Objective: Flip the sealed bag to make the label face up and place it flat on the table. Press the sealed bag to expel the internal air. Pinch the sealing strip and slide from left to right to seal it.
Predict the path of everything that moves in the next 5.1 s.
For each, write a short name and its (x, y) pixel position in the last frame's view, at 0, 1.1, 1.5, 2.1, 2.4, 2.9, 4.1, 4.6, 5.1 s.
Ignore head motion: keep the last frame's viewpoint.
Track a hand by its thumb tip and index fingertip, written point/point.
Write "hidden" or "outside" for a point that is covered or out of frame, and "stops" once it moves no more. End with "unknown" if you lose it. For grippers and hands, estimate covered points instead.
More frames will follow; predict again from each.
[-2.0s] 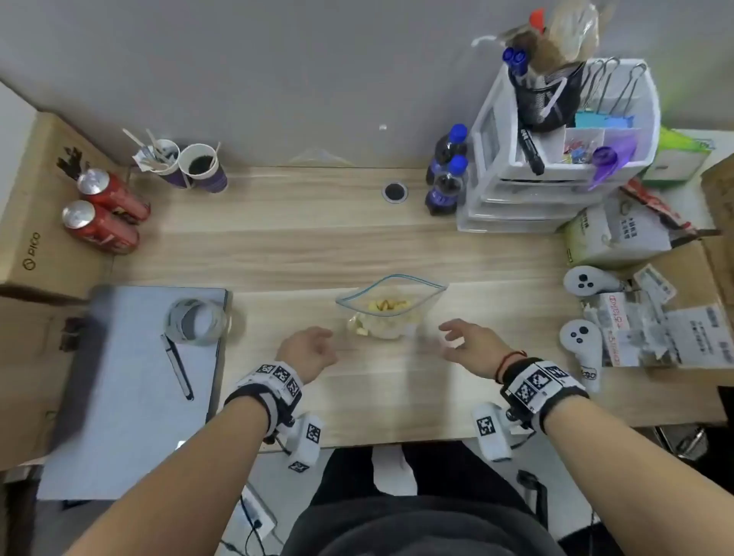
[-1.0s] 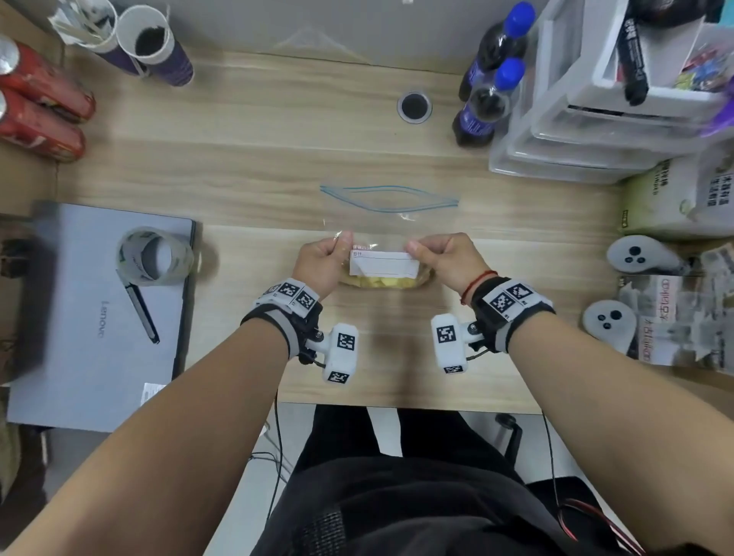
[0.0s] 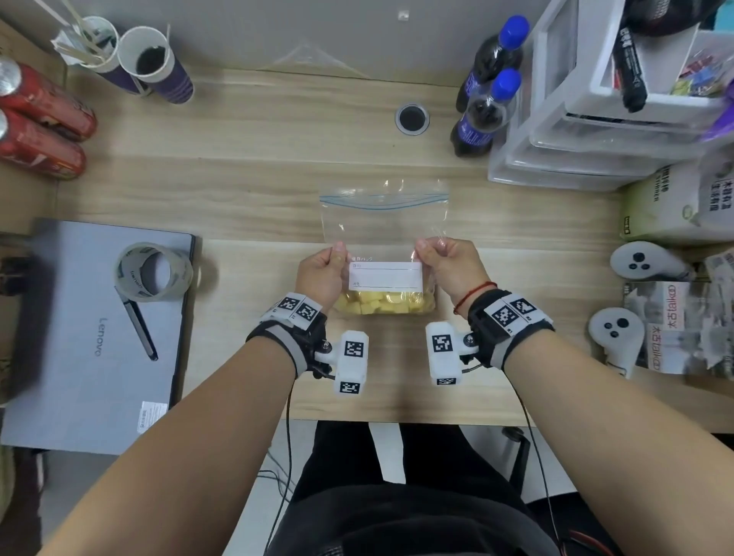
clear zip bag with yellow pieces: (384, 252) (384, 257) (385, 264) (382, 261) (386, 262) stops
left hand: (341, 242)/(356, 265) (340, 256)/(345, 279) (342, 263)/(335, 273) (416, 310)/(400, 257) (415, 309)/(398, 256) (349, 258)/(342, 233) (355, 277)/(353, 227) stops
right hand: (417, 243)/(413, 259) (424, 250)/(423, 272) (421, 256)/(429, 280) (413, 236)/(418, 229) (399, 278)/(397, 250) (414, 276)/(413, 247) (419, 269)/(412, 247) (419, 216)/(435, 212) (430, 213)/(435, 214)

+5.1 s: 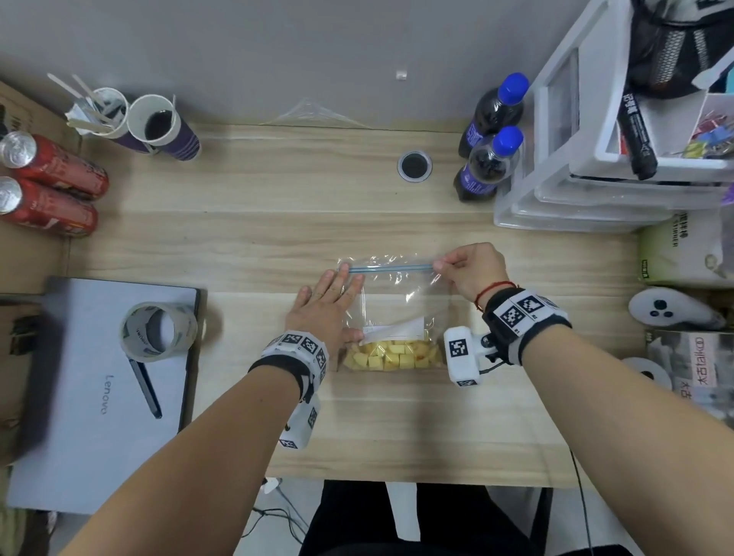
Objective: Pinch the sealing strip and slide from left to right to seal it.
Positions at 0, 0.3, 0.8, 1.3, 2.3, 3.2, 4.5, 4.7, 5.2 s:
clear zip bag with yellow pieces: (395, 316) (395, 322) (408, 321) (409, 319) (406, 320) (407, 321) (397, 317) (399, 317) (398, 312)
left hand: (362, 332)/(358, 272) (372, 300)/(364, 262) (434, 258)/(426, 258) (432, 263)/(424, 263) (413, 264)/(406, 268) (409, 261)/(401, 264) (373, 258)/(362, 257) (371, 258)/(359, 261) (358, 251)/(351, 257)
right hand: (434, 262)/(440, 262) (431, 261)/(440, 265) (437, 257)/(439, 262) (438, 261)/(440, 266) (437, 263)/(437, 269) (427, 263)/(428, 267) (406, 260)/(415, 266) (419, 260)/(427, 266) (437, 257)/(444, 260)

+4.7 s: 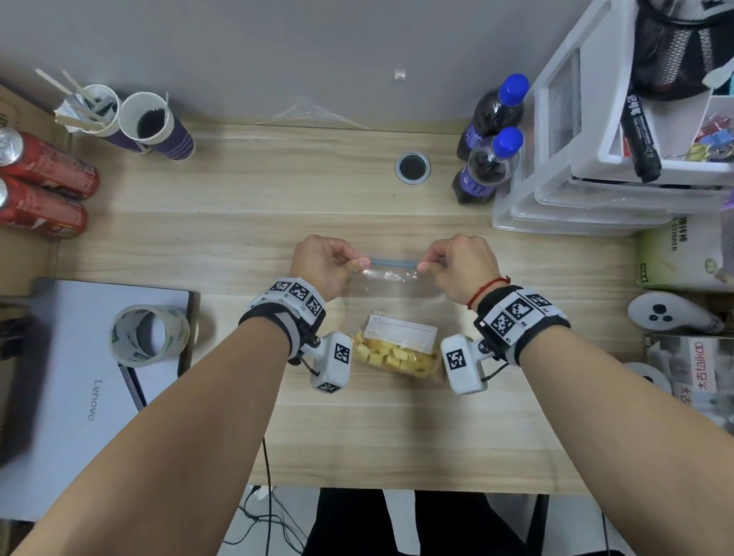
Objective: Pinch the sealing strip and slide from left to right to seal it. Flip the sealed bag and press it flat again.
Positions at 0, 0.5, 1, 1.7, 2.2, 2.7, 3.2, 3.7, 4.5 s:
clear zip bag with yellow pieces: (397, 321) (396, 315) (397, 312) (397, 318) (397, 310) (392, 302) (391, 295) (382, 291) (387, 285)
left hand: (369, 261)/(356, 264) (355, 254)/(348, 260) (350, 248)/(344, 258) (370, 247)/(363, 256) (359, 243)/(353, 253) (359, 289)/(363, 290) (351, 301)/(350, 309) (338, 294)/(334, 305) (348, 277)/(351, 286)
right hand: (417, 263)/(426, 269) (436, 260)/(442, 263) (447, 253)/(455, 262) (397, 255)/(417, 269) (431, 262)/(442, 263) (430, 298)/(427, 312) (430, 303)/(430, 319) (425, 285)/(439, 284) (418, 277)/(425, 274)

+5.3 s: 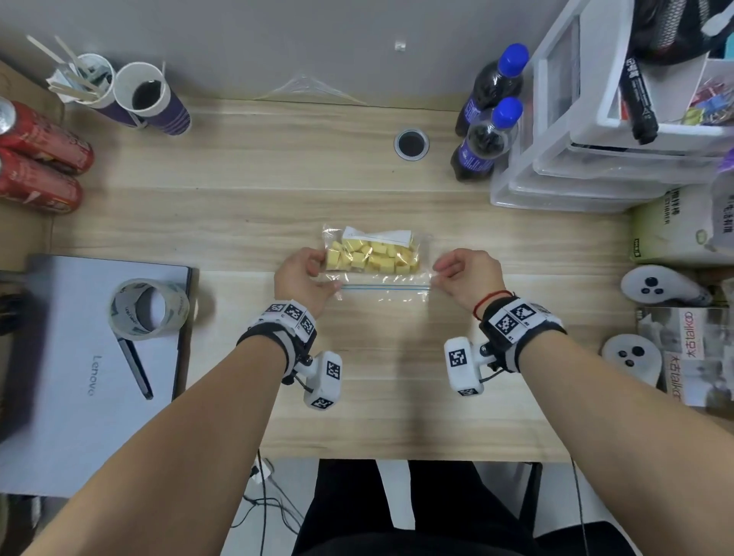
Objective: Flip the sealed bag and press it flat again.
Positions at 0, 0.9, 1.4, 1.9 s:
left hand: (341, 281)/(324, 258) (328, 253)/(328, 274) (345, 268)/(333, 274) (386, 279)/(335, 231)
right hand: (431, 279)/(437, 267) (399, 248)/(420, 273) (405, 256)/(424, 248) (399, 261)/(413, 227)

